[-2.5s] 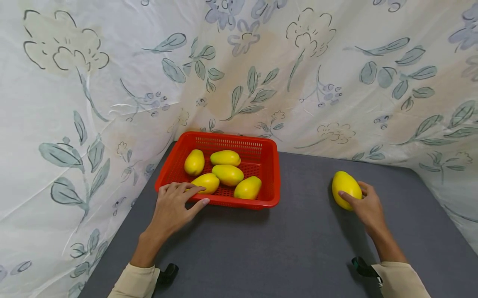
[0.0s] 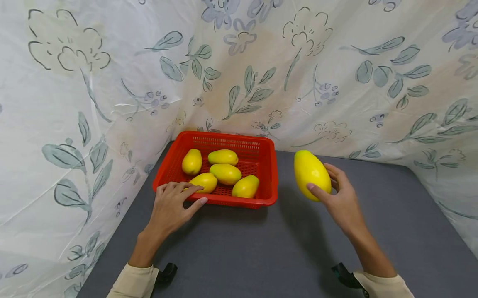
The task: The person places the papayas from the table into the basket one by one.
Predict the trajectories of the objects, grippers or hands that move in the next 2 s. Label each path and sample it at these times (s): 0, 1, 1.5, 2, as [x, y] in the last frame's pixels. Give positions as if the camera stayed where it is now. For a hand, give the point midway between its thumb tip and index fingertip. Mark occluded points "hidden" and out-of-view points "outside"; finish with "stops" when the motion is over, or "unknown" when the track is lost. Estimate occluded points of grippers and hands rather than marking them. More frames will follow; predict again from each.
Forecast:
yellow papaya: [312, 175] [289, 179] [271, 177] [253, 167]
right hand: [320, 173] [296, 178] [287, 177] [295, 182]

